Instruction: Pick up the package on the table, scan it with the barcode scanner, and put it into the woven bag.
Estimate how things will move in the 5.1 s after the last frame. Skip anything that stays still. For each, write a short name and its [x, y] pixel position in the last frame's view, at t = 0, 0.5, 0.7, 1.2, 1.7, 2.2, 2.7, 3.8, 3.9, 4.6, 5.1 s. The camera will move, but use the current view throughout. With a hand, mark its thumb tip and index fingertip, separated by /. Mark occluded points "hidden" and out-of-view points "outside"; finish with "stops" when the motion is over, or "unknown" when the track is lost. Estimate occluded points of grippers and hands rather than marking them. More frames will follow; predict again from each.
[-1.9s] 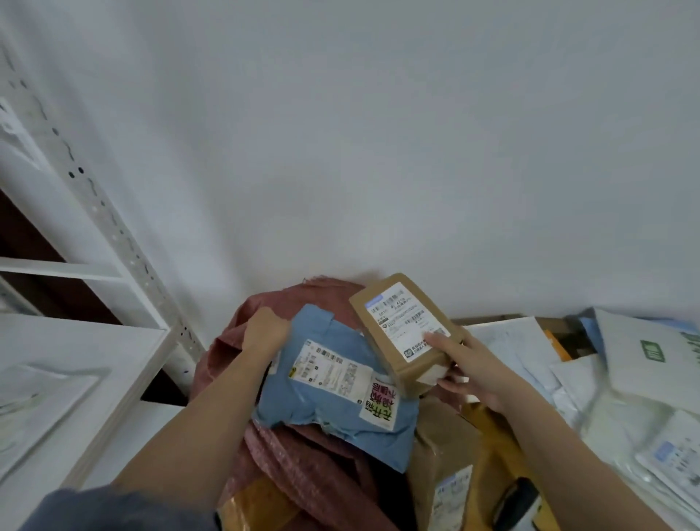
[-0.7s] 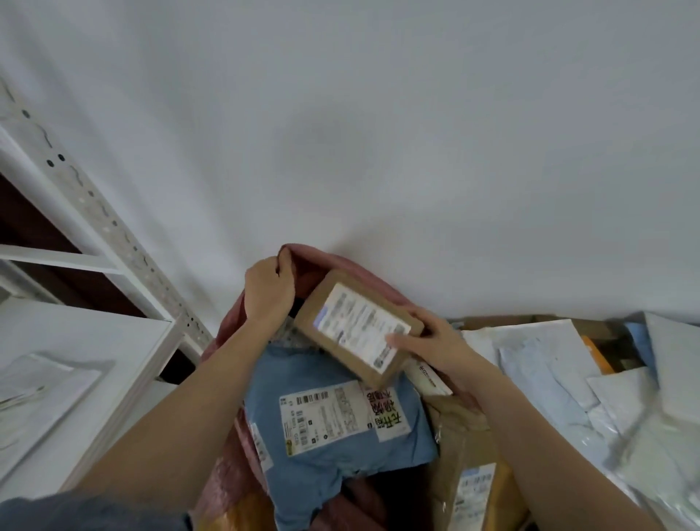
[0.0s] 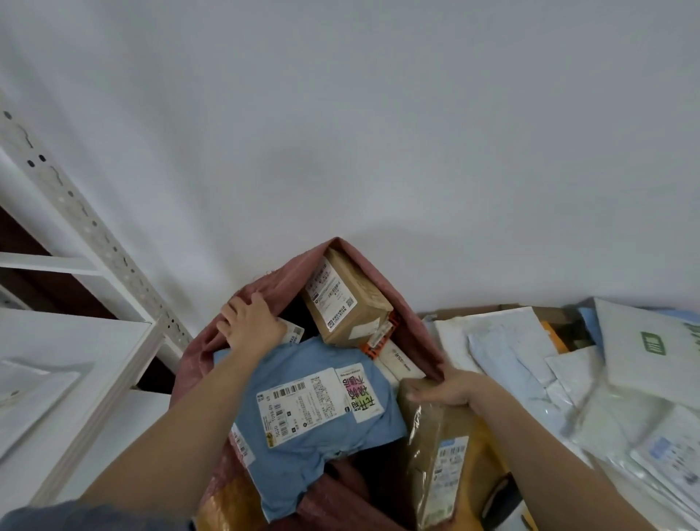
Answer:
long taped cardboard box: [437, 454] [425, 370] [388, 317] [375, 265] [312, 360] [312, 359] [284, 382] [284, 382] [284, 382] [284, 382] [320, 349]
red woven bag: [317, 400] [324, 407] [326, 417] [327, 417] [324, 418] [326, 412] [326, 381] [311, 378] [312, 381] stops
blue plastic mailer: [312, 411] [312, 411] [312, 411] [312, 411] [312, 411] [312, 411] [312, 411] [312, 411] [312, 411] [312, 411] [260, 405]
left hand: [277, 324]/[258, 306] [219, 340]/[218, 339] [200, 338]/[196, 338] [201, 336]/[193, 334] [301, 299]/[255, 287] [303, 318]/[266, 309] [230, 300]/[234, 312] [169, 285]/[165, 241] [210, 283]/[217, 251] [201, 346]/[191, 339] [246, 369]/[233, 362]
right hand: [403, 400]/[428, 369] [400, 314]/[424, 288] [376, 285]/[405, 239] [401, 238]/[440, 225] [364, 350]/[369, 342] [419, 404]/[426, 404] [428, 281]/[419, 256] [420, 250]/[413, 223] [408, 269]/[409, 245] [458, 261]/[469, 233] [359, 320]/[368, 282]

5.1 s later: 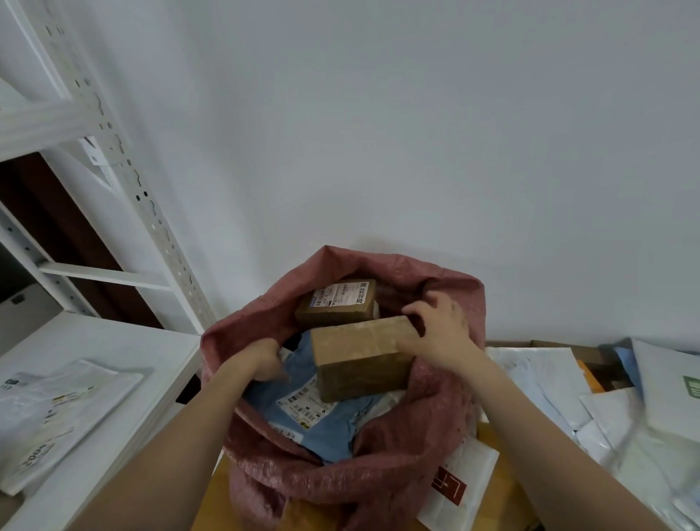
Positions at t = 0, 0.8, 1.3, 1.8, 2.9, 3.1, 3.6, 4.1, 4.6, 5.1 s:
red woven bag: [345, 400] [346, 406] [346, 408] [344, 400] [327, 405] [325, 400] [330, 396] [324, 390] [295, 398] [295, 398]
blue plastic mailer: [306, 407] [319, 416] [290, 387] [290, 397] stops
white envelope with red logo: [457, 484] [457, 484] [457, 484] [457, 484] [457, 484] [457, 484] [457, 484] [457, 484] [468, 479] [447, 467]
left hand: [290, 379]/[278, 372] [312, 440]/[319, 393] [298, 367]/[297, 350] [234, 293]/[239, 304] [359, 422]/[357, 377] [348, 405]/[344, 356] [368, 500]/[352, 491] outside outside/[496, 522] outside/[440, 476]
right hand: [394, 339]/[403, 306] [389, 454]/[382, 439] [396, 366]/[384, 348] [453, 325]/[429, 313] [433, 371]/[460, 344] [427, 390]/[443, 350] [508, 493]/[504, 460] outside/[538, 511] outside outside

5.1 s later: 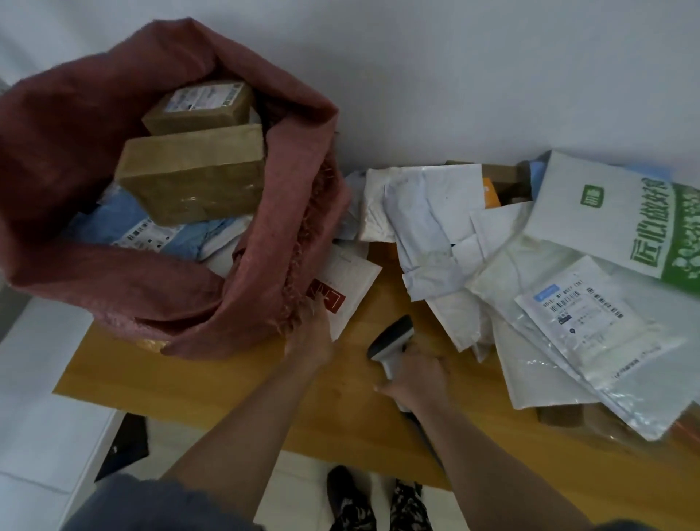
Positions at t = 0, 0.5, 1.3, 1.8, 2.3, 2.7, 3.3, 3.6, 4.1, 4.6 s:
barcode scanner: [394, 353] [388, 353] [401, 321] [410, 263] [437, 240] [412, 241] [397, 243] [409, 236] [423, 228] [430, 245]
white envelope with red logo: [341, 288] [337, 289] [330, 293] [334, 244] [264, 172] [216, 195] [245, 192] [257, 189] [214, 176] [164, 231]
left hand: [339, 341]/[313, 290] [347, 335]/[326, 283] [326, 346]/[336, 308] [323, 311]/[327, 273] [282, 251]/[267, 214] [267, 265]/[237, 227] [249, 250]/[227, 223] [232, 247]/[217, 214] [191, 237]/[169, 208] [180, 262]/[171, 240]
right hand: [370, 380]/[402, 351] [390, 377]/[407, 353] [406, 368]/[413, 359] [409, 309]/[423, 311] [424, 286]/[444, 325] [376, 311]/[380, 323] [384, 320]/[408, 338] [404, 315]/[440, 327] [406, 310]/[412, 325] [403, 317]/[414, 344]

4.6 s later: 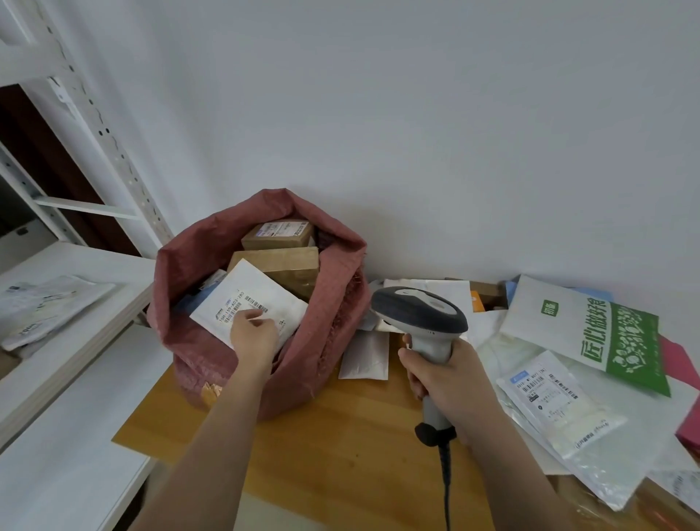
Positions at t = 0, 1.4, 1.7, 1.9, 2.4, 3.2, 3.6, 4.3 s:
barcode scanner: [427, 331] [452, 364] [456, 367] [455, 370] [469, 354] [456, 292] [450, 284] [406, 282]
narrow white padded mailer: [365, 355] [369, 355] [379, 380] [373, 402] [387, 400] [402, 306] [400, 299] [326, 285]
left hand: [264, 325]/[260, 312] [374, 381]/[377, 350] [385, 404]/[385, 391] [388, 407]/[337, 392] [379, 384]/[374, 389] [388, 292]/[398, 296] [398, 308]/[417, 300] [317, 253]/[317, 271]
right hand: [400, 352]/[406, 369] [440, 377]/[449, 390] [443, 381]/[452, 393] [442, 384]/[449, 394] [450, 371]/[457, 381] [431, 309]/[434, 310] [420, 298]/[418, 294] [414, 308]/[427, 307]

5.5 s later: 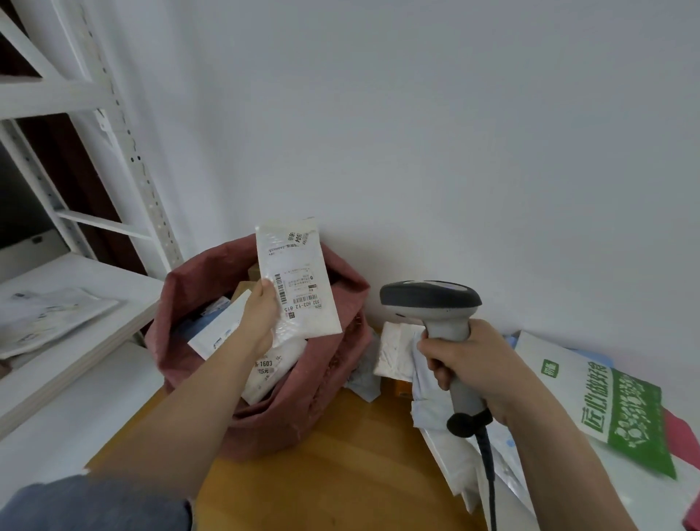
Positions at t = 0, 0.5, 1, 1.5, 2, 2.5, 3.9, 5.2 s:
red woven bag: [262, 356] [262, 356] [262, 356] [252, 331] [254, 338] stops
barcode scanner: [440, 317] [391, 312] [357, 300] [429, 306] [491, 327] [515, 318] [492, 271] [394, 271]
narrow white padded mailer: [297, 280] [247, 308] [197, 309] [205, 317] stops
white mailer with teal label: [402, 350] [402, 350] [402, 350] [402, 350] [415, 346] [427, 323] [391, 281] [266, 291]
left hand: [269, 282]/[285, 279] [251, 276]/[232, 257] [233, 280]/[232, 267] [345, 275]/[351, 269] [400, 354]/[377, 331] [404, 324]/[403, 320] [356, 277]/[361, 277] [258, 289]/[261, 293]
right hand: [416, 343]/[425, 354] [372, 327]/[377, 332] [338, 308]/[347, 314] [409, 312]/[413, 315] [475, 333]/[475, 336] [495, 324]/[497, 328] [460, 283]/[466, 276] [375, 289]/[385, 306]

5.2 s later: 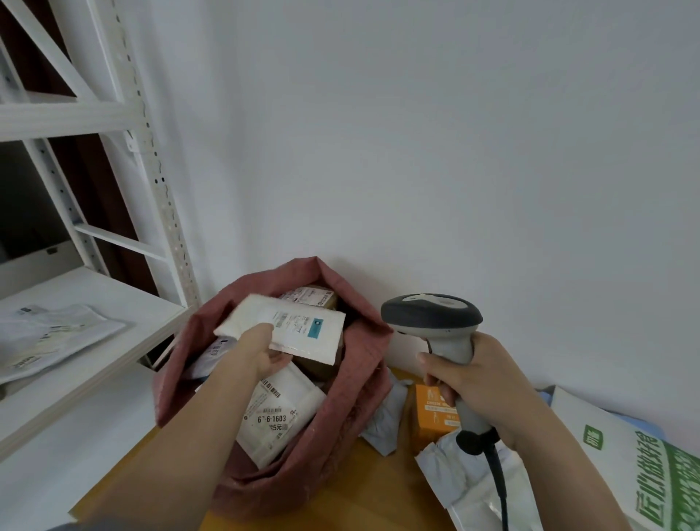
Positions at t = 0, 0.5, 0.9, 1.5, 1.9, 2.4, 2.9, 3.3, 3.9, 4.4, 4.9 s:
barcode scanner: [440, 334] [487, 347] [520, 369] [516, 388] [509, 384] [504, 384] [518, 366] [513, 357] [486, 352] [484, 353] [475, 358]
small gray plastic mailer: [385, 416] [385, 416] [385, 416] [385, 416] [391, 408] [403, 450] [418, 351] [390, 311] [380, 311] [340, 307] [296, 303]
left hand: [276, 329]/[278, 332] [317, 329]/[310, 325] [421, 384]/[425, 381] [403, 445]/[400, 447] [411, 452]/[382, 429] [405, 427]/[405, 429] [391, 375]/[403, 368] [394, 352]/[400, 335] [380, 362]/[377, 340] [348, 362]/[345, 336] [321, 355]/[313, 344]
right hand: [417, 353]/[429, 376] [462, 359]/[466, 368] [501, 378]/[505, 388] [502, 393]/[502, 396] [495, 391]/[496, 395] [486, 391]/[488, 395] [494, 372]/[494, 382] [489, 365]/[490, 370] [466, 369]/[484, 382] [460, 373]/[480, 389] [437, 374]/[446, 388]

